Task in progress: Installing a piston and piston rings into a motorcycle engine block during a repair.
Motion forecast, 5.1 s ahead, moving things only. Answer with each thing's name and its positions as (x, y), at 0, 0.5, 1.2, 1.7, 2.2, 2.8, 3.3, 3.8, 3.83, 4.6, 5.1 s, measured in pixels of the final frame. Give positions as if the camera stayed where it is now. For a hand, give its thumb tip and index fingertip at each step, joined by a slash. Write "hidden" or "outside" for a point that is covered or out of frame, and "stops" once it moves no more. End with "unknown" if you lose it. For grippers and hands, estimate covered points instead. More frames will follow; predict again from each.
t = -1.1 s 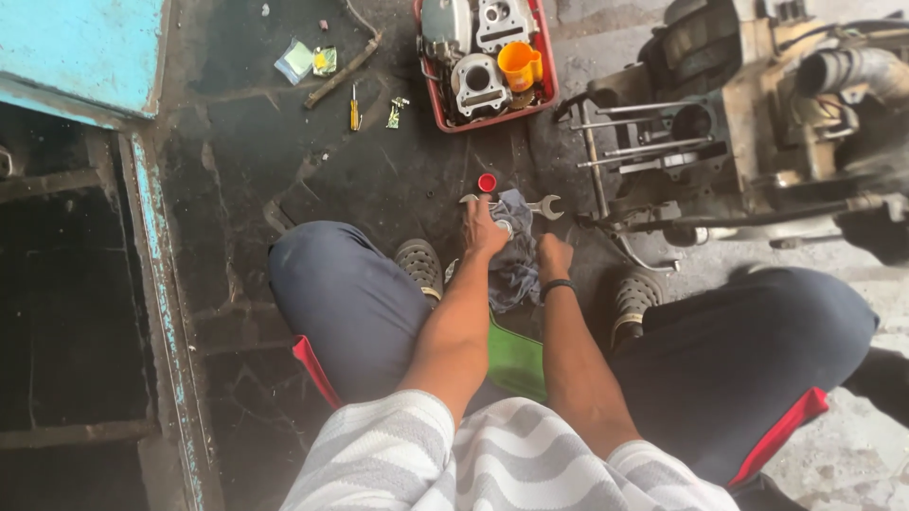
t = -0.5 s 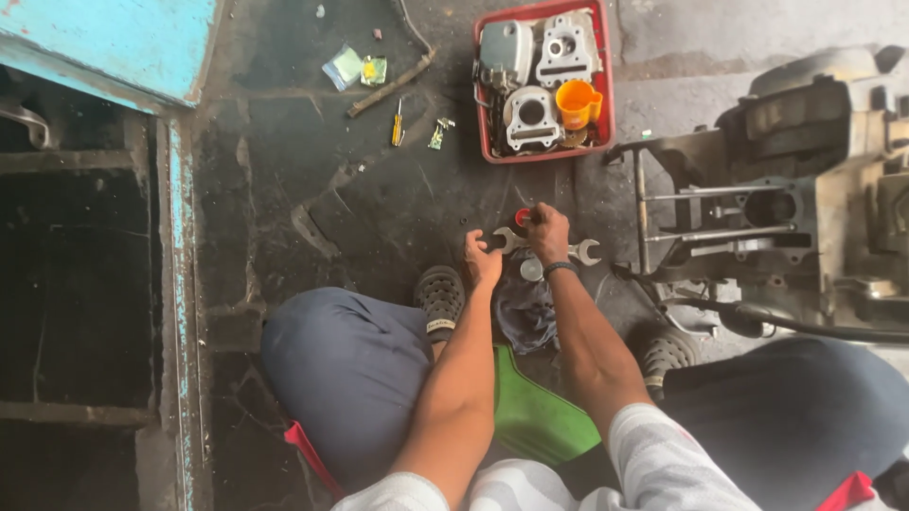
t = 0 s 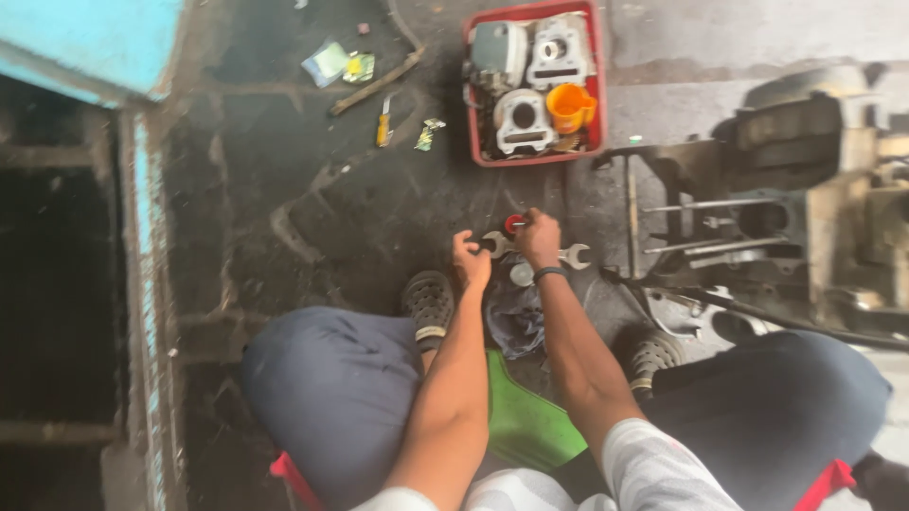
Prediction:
small red cap: (513, 223) (513, 223) (513, 223) (513, 223) (514, 224) (602, 208) (837, 250) outside outside (858, 280) (846, 278)
small steel piston pin: (520, 224) (508, 217) (511, 216) (514, 216) (533, 214) (558, 230) hidden hidden hidden hidden hidden
left hand: (486, 251)/(469, 232) (479, 247)/(463, 227) (483, 245)/(470, 226) (492, 240)/(482, 222) (513, 230)/(510, 209) (565, 182)/(561, 161) (731, 177)/(752, 148) (820, 248)/(858, 224) (818, 250)/(854, 226) (767, 229)/(798, 214) (766, 237)/(795, 224)
right hand: (521, 224)/(523, 216) (509, 222)/(511, 218) (512, 215)/(515, 218) (514, 220)/(520, 218) (538, 215)/(537, 216) (558, 229)/(557, 230) (630, 233)/(665, 205) (672, 254)/(709, 212) (671, 254)/(710, 213) (670, 253)/(705, 214) (665, 247)/(696, 213)

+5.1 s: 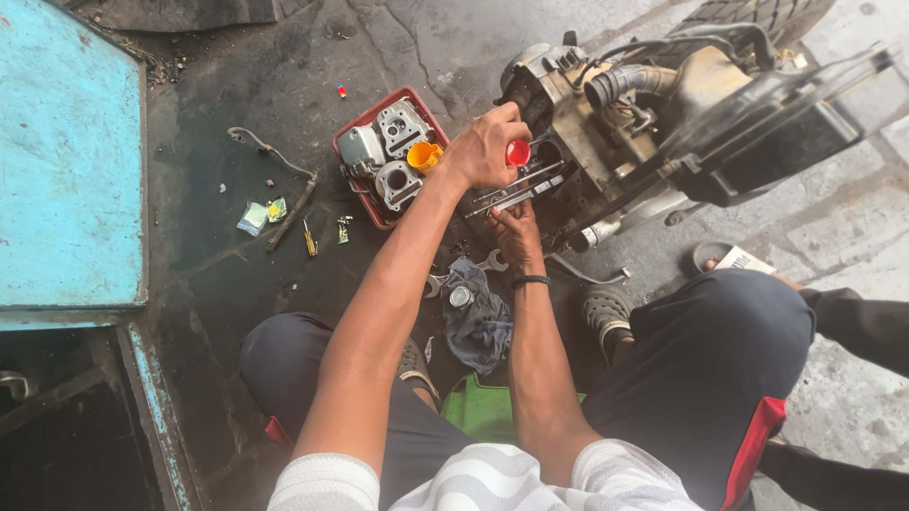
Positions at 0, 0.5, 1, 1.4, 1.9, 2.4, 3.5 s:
small red cap: (517, 152) (520, 157) (517, 158) (517, 158) (460, 120) (420, 229) (414, 290)
left hand: (512, 160)/(522, 141) (515, 165)/(527, 148) (508, 168)/(526, 154) (505, 165)/(524, 153) (469, 141)/(468, 109) (428, 234)/(415, 220) (444, 308)/(432, 293)
right hand: (494, 209)/(511, 176) (493, 210)/(505, 184) (491, 211)/(503, 183) (491, 211)/(506, 181) (490, 208)/(517, 170) (470, 250)/(474, 241) (463, 239)/(465, 231)

